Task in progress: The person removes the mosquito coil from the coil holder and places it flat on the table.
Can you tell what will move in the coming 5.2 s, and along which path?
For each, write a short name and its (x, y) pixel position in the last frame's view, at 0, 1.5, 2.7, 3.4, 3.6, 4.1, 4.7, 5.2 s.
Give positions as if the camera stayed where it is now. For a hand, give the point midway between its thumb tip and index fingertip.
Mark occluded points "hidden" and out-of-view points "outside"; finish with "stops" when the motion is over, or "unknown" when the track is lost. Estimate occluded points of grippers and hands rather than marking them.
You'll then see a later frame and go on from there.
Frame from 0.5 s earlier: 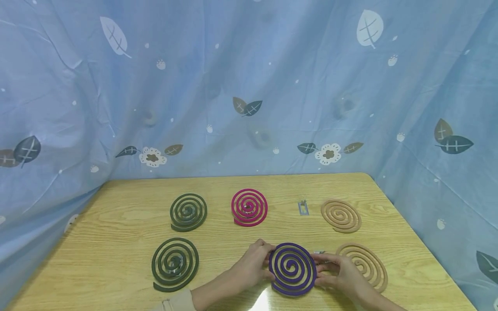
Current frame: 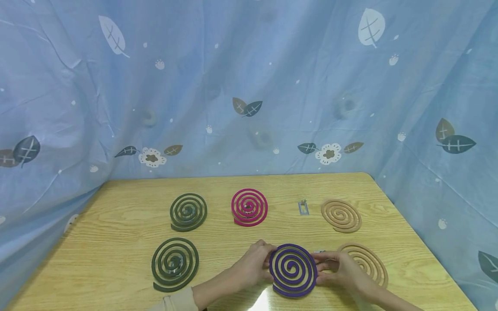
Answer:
left hand: (277, 268) (278, 271) (278, 272) (271, 227) (258, 209) (242, 198) (236, 201) (237, 204)
right hand: (316, 270) (313, 273) (316, 272) (316, 240) (301, 221) (282, 207) (271, 208) (268, 209)

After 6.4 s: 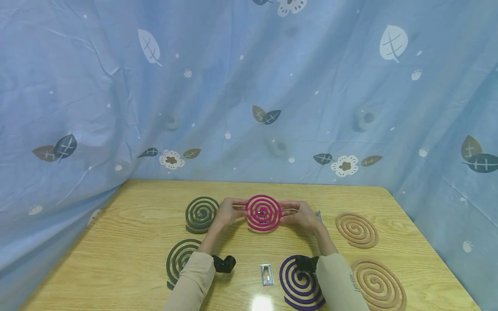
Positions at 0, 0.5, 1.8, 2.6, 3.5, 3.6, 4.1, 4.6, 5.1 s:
pink mosquito coil: (263, 213) (265, 213) (281, 215) (290, 220) (291, 226) stops
left hand: (249, 208) (250, 210) (267, 214) (277, 218) (277, 226) (277, 226) (278, 225) (278, 226) (282, 215)
right hand: (281, 213) (283, 213) (299, 215) (309, 220) (309, 225) (308, 226) (309, 228) (310, 229) (313, 213)

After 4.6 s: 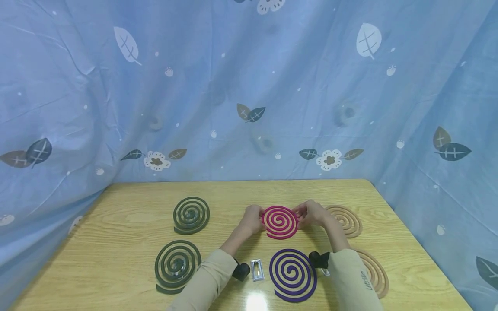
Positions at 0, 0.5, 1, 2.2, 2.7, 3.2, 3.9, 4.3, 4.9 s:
left hand: (267, 222) (270, 211) (247, 221) (166, 261) (159, 261) stops
right hand: (298, 223) (300, 208) (297, 220) (236, 261) (211, 268) (199, 269) (197, 263) stops

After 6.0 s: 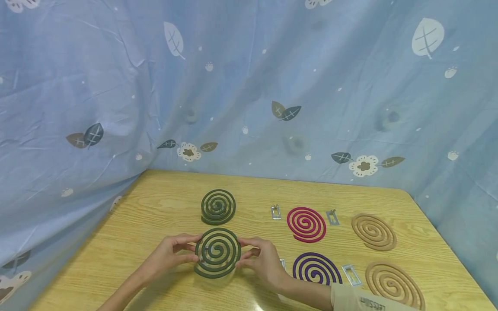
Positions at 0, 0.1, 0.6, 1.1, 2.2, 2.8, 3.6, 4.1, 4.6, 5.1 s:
dark green mosquito coil: (217, 252) (219, 253) (226, 253) (232, 256) (241, 261) (241, 264) (239, 268) (238, 268) (241, 269) (242, 272)
left hand: (200, 250) (202, 250) (209, 250) (215, 254) (224, 259) (225, 261) (225, 263) (224, 267) (227, 270) (229, 271)
right hand: (237, 255) (239, 255) (245, 256) (252, 259) (262, 264) (259, 265) (256, 269) (254, 271) (257, 272) (258, 273)

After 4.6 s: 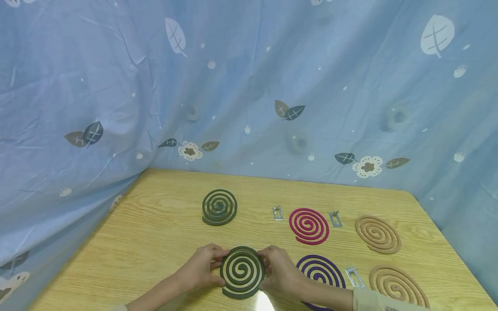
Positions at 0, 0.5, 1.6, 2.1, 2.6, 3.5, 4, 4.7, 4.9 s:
left hand: (228, 272) (230, 273) (204, 218) (198, 204) (204, 207) (204, 207) (205, 206) (208, 207) (210, 207)
right hand: (259, 275) (260, 276) (246, 211) (239, 205) (235, 208) (235, 208) (235, 207) (240, 206) (243, 208)

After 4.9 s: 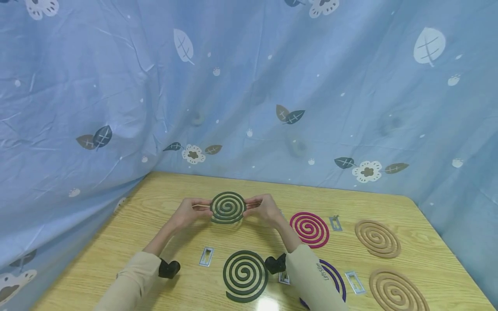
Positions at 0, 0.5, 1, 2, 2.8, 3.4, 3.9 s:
dark green mosquito coil: (228, 207) (234, 208) (240, 209) (248, 213) (249, 216) stops
left hand: (212, 209) (219, 211) (224, 211) (233, 214) (235, 218) stops
right hand: (244, 209) (251, 209) (257, 211) (265, 216) (265, 219) (264, 221) (264, 223)

